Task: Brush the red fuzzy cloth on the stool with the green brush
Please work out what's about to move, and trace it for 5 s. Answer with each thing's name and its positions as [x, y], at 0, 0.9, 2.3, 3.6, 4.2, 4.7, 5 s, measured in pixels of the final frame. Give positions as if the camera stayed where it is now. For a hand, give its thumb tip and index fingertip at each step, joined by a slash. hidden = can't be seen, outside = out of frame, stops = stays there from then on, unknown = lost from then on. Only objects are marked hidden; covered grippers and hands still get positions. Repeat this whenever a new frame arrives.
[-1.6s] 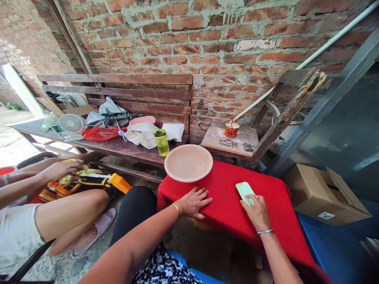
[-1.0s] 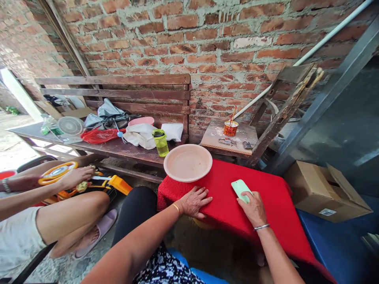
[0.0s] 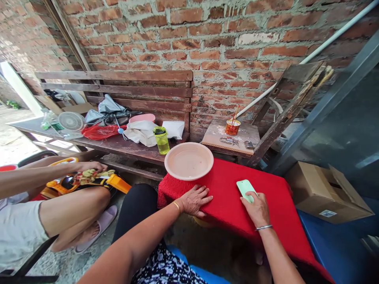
light green scrub brush: [247, 191] [249, 191] [249, 191] [282, 197] [278, 197] [242, 183] [270, 189]
right hand: [242, 195]/[245, 195] [244, 194]/[248, 194] [244, 195]/[248, 194] [274, 197]/[282, 201] [270, 200]/[276, 201] [237, 188]/[240, 187] [263, 192]/[268, 192]

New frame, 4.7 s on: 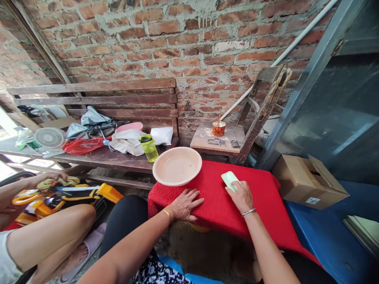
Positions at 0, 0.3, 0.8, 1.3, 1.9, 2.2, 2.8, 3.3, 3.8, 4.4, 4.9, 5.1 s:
light green scrub brush: [231, 181] [258, 184] [236, 177] [279, 189] [302, 212] [238, 199] [257, 199] [272, 203] [246, 204] [216, 199] [250, 195] [221, 198]
right hand: [227, 187]/[229, 185] [252, 188]/[257, 187] [233, 182]/[235, 178] [270, 190]/[276, 191] [295, 211]/[299, 216] [235, 207]/[237, 204] [253, 204]/[257, 204] [266, 207]/[270, 208] [244, 211]/[246, 208] [216, 208]/[217, 204] [246, 200]/[250, 199] [220, 207]/[221, 202]

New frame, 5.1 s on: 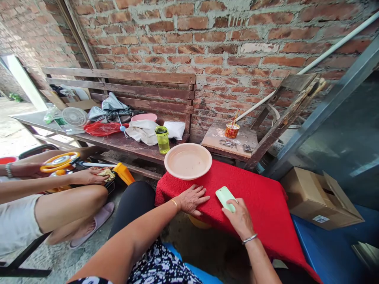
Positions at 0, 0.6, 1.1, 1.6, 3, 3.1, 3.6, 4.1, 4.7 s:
light green scrub brush: [227, 199] [249, 200] [254, 200] [235, 200] [236, 202] [236, 202] [269, 205] [240, 192] [226, 189]
right hand: [225, 207]/[226, 204] [244, 206]/[247, 204] [249, 205]/[253, 204] [234, 208]/[235, 205] [237, 203]/[236, 205] [234, 203]/[235, 203] [260, 207]/[267, 206] [236, 197]/[239, 193] [223, 196]/[224, 190]

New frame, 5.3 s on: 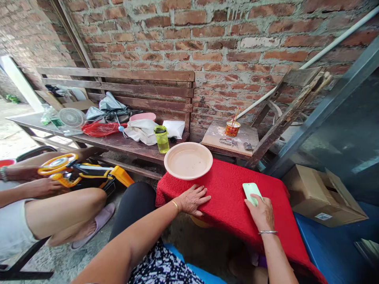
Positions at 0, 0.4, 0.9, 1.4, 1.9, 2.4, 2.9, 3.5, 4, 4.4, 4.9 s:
light green scrub brush: [253, 194] [265, 196] [236, 191] [238, 191] [238, 191] [238, 191] [237, 191] [236, 191] [236, 192] [237, 192] [282, 203]
right hand: [247, 198]/[250, 195] [257, 199]/[262, 198] [232, 197]/[234, 195] [233, 196]/[235, 194] [233, 196]/[236, 194] [232, 197]/[236, 195] [232, 198]/[235, 195] [232, 198]/[235, 195] [232, 197]/[235, 195] [232, 197]/[236, 195] [273, 204]/[280, 207]

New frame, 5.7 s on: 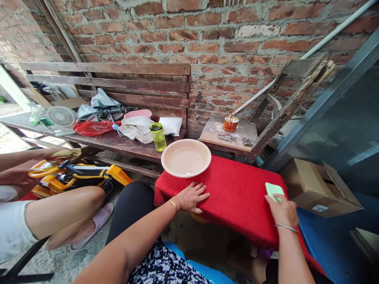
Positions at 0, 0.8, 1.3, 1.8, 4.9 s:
light green scrub brush: [275, 192] [286, 194] [228, 167] [285, 185] [238, 208]
right hand: [266, 194]/[272, 195] [275, 193]/[283, 195] [223, 172]/[226, 170] [276, 182]/[282, 186] [234, 220]/[238, 213]

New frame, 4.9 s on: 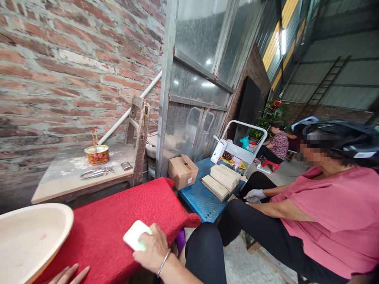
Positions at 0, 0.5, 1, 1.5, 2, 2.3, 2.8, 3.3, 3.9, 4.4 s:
light green scrub brush: [138, 237] [141, 244] [165, 224] [166, 224] [167, 223] [166, 223] [165, 222] [149, 223] [139, 229] [145, 224]
right hand: [138, 254]/[141, 242] [141, 264]/[144, 250] [164, 235]/[164, 228] [163, 233]/[165, 227] [163, 233]/[165, 227] [163, 232]/[165, 226] [162, 231]/[164, 225] [145, 233]/[149, 225] [144, 246]/[140, 248] [154, 235]/[151, 240]

